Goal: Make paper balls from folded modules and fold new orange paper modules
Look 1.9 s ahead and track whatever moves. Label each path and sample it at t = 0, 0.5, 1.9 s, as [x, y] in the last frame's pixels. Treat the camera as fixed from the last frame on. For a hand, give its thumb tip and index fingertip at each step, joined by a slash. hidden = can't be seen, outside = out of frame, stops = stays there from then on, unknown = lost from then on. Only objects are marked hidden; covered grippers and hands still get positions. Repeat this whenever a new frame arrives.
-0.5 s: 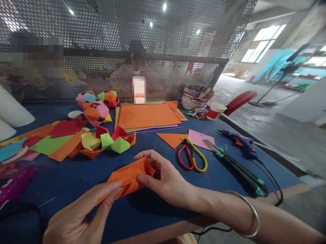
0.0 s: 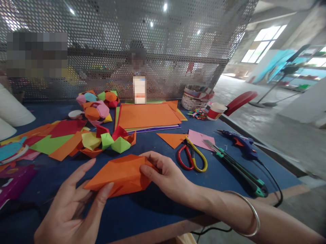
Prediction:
orange folded paper module: [122, 175] [126, 184] [134, 205]
left hand: [107, 183]/[86, 160] [117, 184]/[105, 160] [108, 233]/[135, 212]
right hand: [138, 168]/[138, 166] [137, 172]/[135, 172] [148, 189]/[139, 184]

